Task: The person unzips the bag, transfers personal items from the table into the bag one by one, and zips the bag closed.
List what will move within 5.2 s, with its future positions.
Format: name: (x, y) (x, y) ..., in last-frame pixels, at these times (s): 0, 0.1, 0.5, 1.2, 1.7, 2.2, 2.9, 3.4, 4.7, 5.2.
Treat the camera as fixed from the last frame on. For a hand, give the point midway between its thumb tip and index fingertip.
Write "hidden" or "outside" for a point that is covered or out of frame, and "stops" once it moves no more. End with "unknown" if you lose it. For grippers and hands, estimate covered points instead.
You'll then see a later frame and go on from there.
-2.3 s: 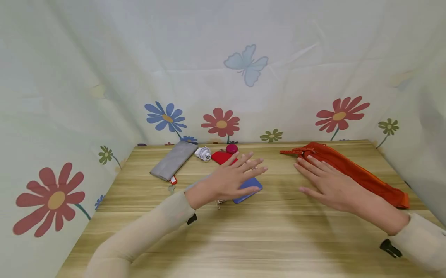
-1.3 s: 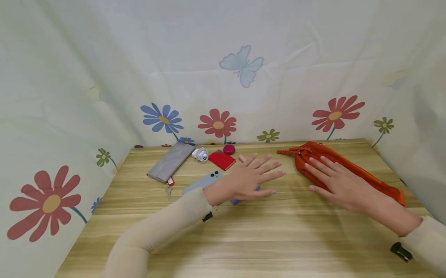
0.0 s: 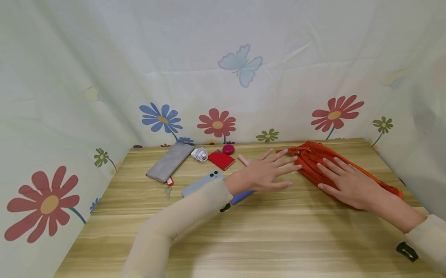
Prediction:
left hand: (290, 174) (292, 173) (297, 170) (308, 171) (309, 171) (308, 172) (308, 175) (311, 181) (303, 180) (304, 181)
right hand: (310, 176) (312, 176) (317, 177) (320, 180) (321, 180) (322, 181) (322, 182) (324, 184) (340, 178) (338, 175)

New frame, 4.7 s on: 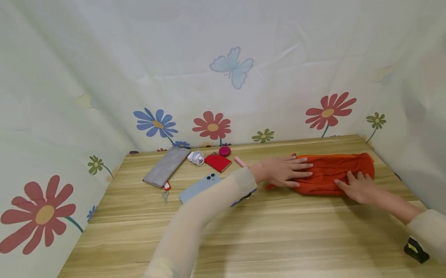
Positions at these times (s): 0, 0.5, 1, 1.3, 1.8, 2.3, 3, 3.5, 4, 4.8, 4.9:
left hand: (299, 179) (300, 180) (306, 191) (312, 198) (306, 179) (303, 179) (318, 191) (313, 183) (311, 178) (319, 188) (319, 189)
right hand: (336, 176) (334, 173) (330, 168) stops

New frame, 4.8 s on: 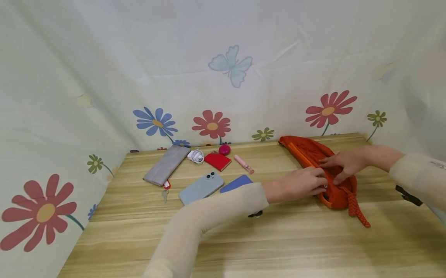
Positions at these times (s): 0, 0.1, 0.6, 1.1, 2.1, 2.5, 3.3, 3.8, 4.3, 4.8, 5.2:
left hand: (318, 187) (318, 188) (317, 189) (310, 185) (305, 178) (301, 169) (304, 173) (293, 164) (291, 163) (292, 162) (288, 157)
right hand: (318, 175) (319, 176) (319, 179) (318, 180) (317, 183) (318, 183) (313, 181) (314, 183) (310, 178) (309, 181) (309, 182)

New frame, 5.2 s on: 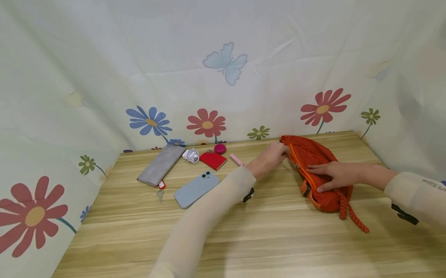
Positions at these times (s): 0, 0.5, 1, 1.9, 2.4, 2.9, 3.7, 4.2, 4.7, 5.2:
left hand: (283, 155) (284, 156) (280, 149) (272, 134) (272, 132) (271, 139) (262, 152) (264, 159) (273, 168) (297, 177)
right hand: (304, 180) (304, 180) (304, 180) (304, 180) (303, 181) (301, 174) (300, 172) (302, 171) (303, 164) (302, 165)

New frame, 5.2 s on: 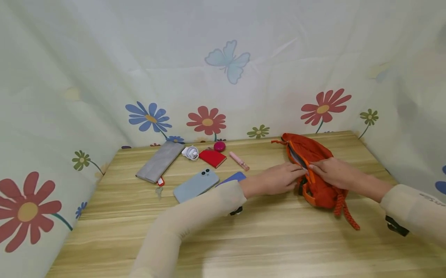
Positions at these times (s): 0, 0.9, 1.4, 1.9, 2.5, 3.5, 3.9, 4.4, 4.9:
left hand: (296, 177) (297, 185) (293, 189) (290, 190) stops
right hand: (301, 164) (306, 159) (302, 160) (302, 166) (305, 151) (304, 163) (297, 159) (298, 154) (296, 152)

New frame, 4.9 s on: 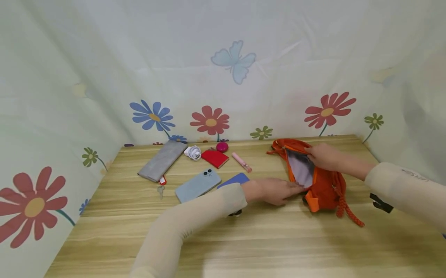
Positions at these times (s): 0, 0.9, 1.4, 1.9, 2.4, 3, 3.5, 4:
light blue smartphone: (198, 187) (198, 187) (198, 187) (198, 187) (202, 186) (201, 186) (198, 180) (195, 178)
left hand: (292, 194) (292, 193) (249, 172) (211, 176) (202, 182) (200, 183) (194, 179) (189, 180)

